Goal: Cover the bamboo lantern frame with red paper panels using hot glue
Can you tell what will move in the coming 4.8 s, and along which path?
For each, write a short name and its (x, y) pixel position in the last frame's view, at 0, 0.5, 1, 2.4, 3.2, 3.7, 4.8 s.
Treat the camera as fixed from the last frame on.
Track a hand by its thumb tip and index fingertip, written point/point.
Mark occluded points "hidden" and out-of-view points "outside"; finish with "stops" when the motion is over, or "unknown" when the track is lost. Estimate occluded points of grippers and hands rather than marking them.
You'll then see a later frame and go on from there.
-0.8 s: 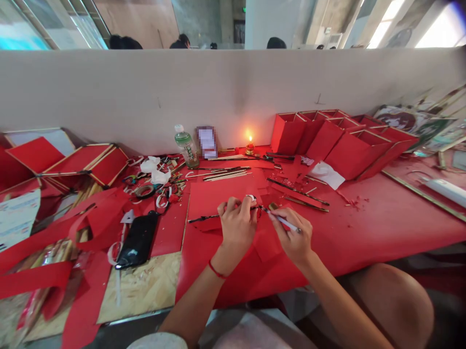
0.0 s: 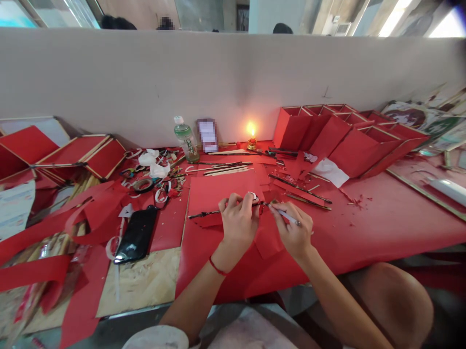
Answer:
white glue stick with blackened tip: (285, 215) (276, 196) (322, 168) (280, 205) (283, 202) (286, 179) (315, 215)
left hand: (255, 203)/(256, 200) (255, 204)/(255, 200) (255, 203)/(257, 201) (256, 203)/(255, 201) (256, 203)/(256, 202) (255, 203)/(255, 201) (213, 219)/(205, 215)
right hand: (273, 207)/(270, 209) (268, 194)/(271, 200) (303, 164)/(304, 171) (273, 203)/(272, 207) (274, 200)/(271, 204) (277, 178)/(285, 192) (304, 210)/(299, 203)

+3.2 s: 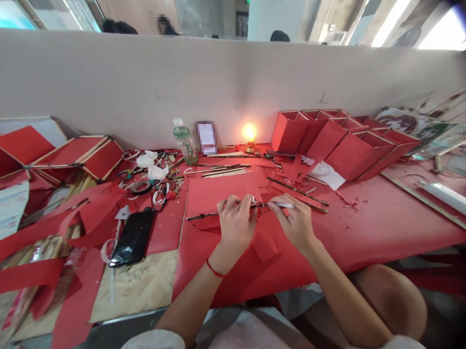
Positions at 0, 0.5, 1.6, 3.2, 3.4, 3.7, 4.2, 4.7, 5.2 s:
bamboo lantern frame with red paper sides: (217, 200) (218, 199) (223, 203) (194, 215) (195, 205) (197, 200) (207, 160) (202, 176) (200, 176)
white glue stick with blackened tip: (281, 205) (284, 181) (312, 217) (270, 150) (264, 148) (263, 148) (260, 144) (256, 142) (257, 143)
left hand: (254, 205)/(254, 204) (253, 205)/(253, 203) (212, 221)/(203, 217) (143, 208)/(138, 209) (144, 202)/(140, 206) (152, 196)/(144, 202) (170, 135)/(152, 130) (189, 148)/(177, 137) (183, 147)/(172, 136)
right hand: (272, 202)/(269, 206) (275, 180)/(283, 194) (302, 212)/(297, 205) (270, 143)/(268, 148) (263, 143)/(262, 145) (263, 146)/(262, 147) (259, 142)/(259, 143) (255, 138)/(255, 140) (254, 140)/(254, 142)

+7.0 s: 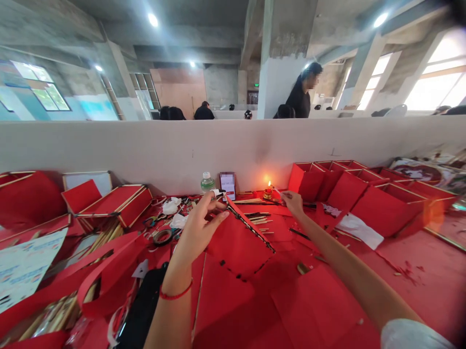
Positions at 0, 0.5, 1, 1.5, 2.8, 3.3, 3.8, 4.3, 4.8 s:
bamboo lantern frame with red paper sides: (239, 242) (257, 311) (274, 323) (279, 330) (284, 336) stops
white glue stick with blackened tip: (281, 194) (332, 211) (334, 262) (339, 307) (342, 313) (306, 261) (284, 265) (316, 286) (337, 290)
left hand: (228, 210)/(221, 201) (244, 246)/(236, 229) (255, 270)/(237, 264) (258, 280)/(248, 265) (264, 289)/(257, 281) (261, 293)/(248, 287) (262, 297)/(253, 275) (260, 295)/(252, 273) (261, 296)/(252, 285)
right hand: (281, 188)/(281, 189) (341, 207)/(332, 209) (320, 257)/(323, 265) (313, 294)/(306, 301) (309, 303)/(305, 308) (291, 257)/(302, 281) (277, 247)/(289, 270) (300, 272)/(314, 302) (317, 287)/(311, 297)

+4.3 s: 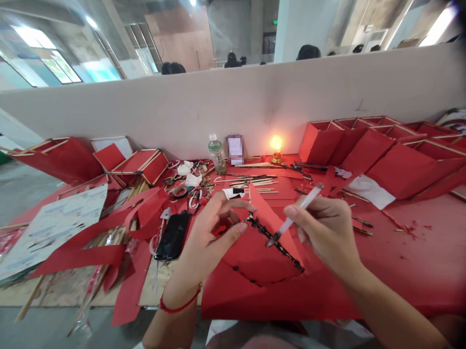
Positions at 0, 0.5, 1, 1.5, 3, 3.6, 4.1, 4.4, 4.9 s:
bamboo lantern frame with red paper sides: (262, 247) (264, 247) (258, 238) (260, 240) (252, 247) (238, 238) (258, 228) (259, 228) (241, 224)
white glue stick with blackened tip: (295, 214) (312, 214) (280, 292) (255, 281) (321, 192) (278, 210) (281, 218) (280, 229) (261, 215)
left hand: (246, 221)/(241, 206) (247, 221)/(241, 214) (249, 222)/(243, 210) (249, 225)/(244, 213) (227, 224)/(223, 207) (209, 208)/(196, 191) (229, 233)/(210, 212) (227, 237)/(211, 228) (213, 235)/(199, 233)
right hand: (281, 203)/(293, 227) (294, 213)/(288, 219) (259, 270)/(257, 257) (256, 320)/(247, 293) (317, 190)/(311, 184) (267, 222)/(266, 205) (270, 226)/(265, 219) (277, 234)/(267, 237) (255, 221)/(251, 225)

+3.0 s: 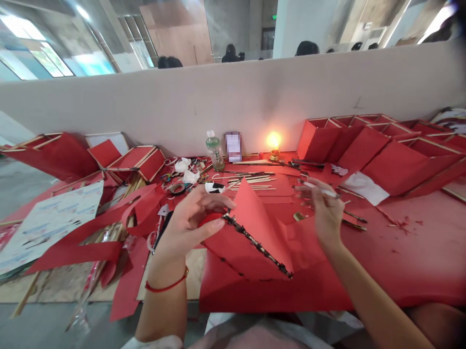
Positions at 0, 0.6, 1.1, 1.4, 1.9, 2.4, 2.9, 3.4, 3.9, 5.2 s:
bamboo lantern frame with red paper sides: (249, 240) (235, 233) (255, 224) (256, 223) (238, 220) (237, 217) (237, 205) (240, 206) (240, 206) (239, 201)
white glue stick with blackened tip: (317, 188) (275, 206) (278, 213) (277, 225) (258, 211) (273, 206) (279, 201) (280, 205) (280, 205) (279, 192)
left hand: (224, 219)/(220, 202) (206, 203)/(193, 187) (226, 228)/(207, 208) (224, 232)/(208, 224) (211, 230)/(197, 228) (210, 223)/(206, 218) (210, 219)/(207, 215) (215, 222)/(213, 221) (217, 221)/(213, 218) (212, 210)/(211, 208)
right hand: (314, 186)/(308, 180) (263, 217)/(263, 201) (267, 221)/(262, 215) (273, 229)/(263, 232) (252, 217)/(248, 220) (262, 213)/(259, 210) (268, 204)/(268, 209) (270, 208)/(271, 213) (270, 207)/(271, 211) (268, 196)/(271, 197)

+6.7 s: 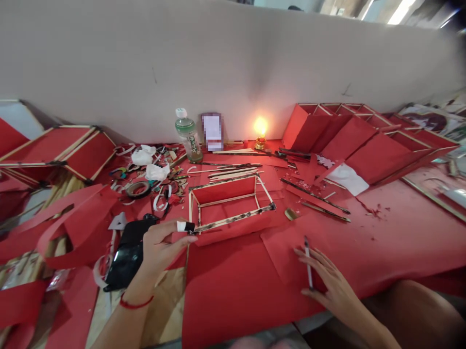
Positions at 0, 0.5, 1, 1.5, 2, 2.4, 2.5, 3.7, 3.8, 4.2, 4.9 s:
bamboo lantern frame with red paper sides: (230, 210) (230, 211) (226, 215) (223, 214) (225, 216) (229, 221) (229, 222) (231, 217) stops
white glue stick with blackened tip: (309, 264) (334, 309) (298, 219) (223, 227) (278, 190) (295, 195) (293, 189) (281, 195) (281, 195) (263, 203) (263, 206)
red paper panel: (302, 252) (315, 278) (273, 192) (230, 207) (233, 206) (233, 193) (233, 190) (232, 196) (233, 197) (227, 198) (232, 198)
left hand: (199, 235)/(193, 229) (197, 232)/(192, 230) (199, 240)/(194, 238) (197, 242)/(184, 222) (195, 235)/(195, 228) (191, 232)/(191, 231) (191, 232)/(191, 232) (191, 225)/(191, 224) (190, 225)/(191, 224) (195, 232)/(190, 223) (196, 230)/(196, 222)
right hand: (303, 282)/(301, 256) (332, 311)/(318, 312) (261, 221)/(251, 222) (219, 227)/(214, 228) (260, 194)/(271, 193) (273, 192)/(282, 194) (272, 190)/(283, 190) (268, 195)/(271, 196) (269, 194)/(272, 195) (253, 211)/(252, 205) (255, 211)/(249, 210)

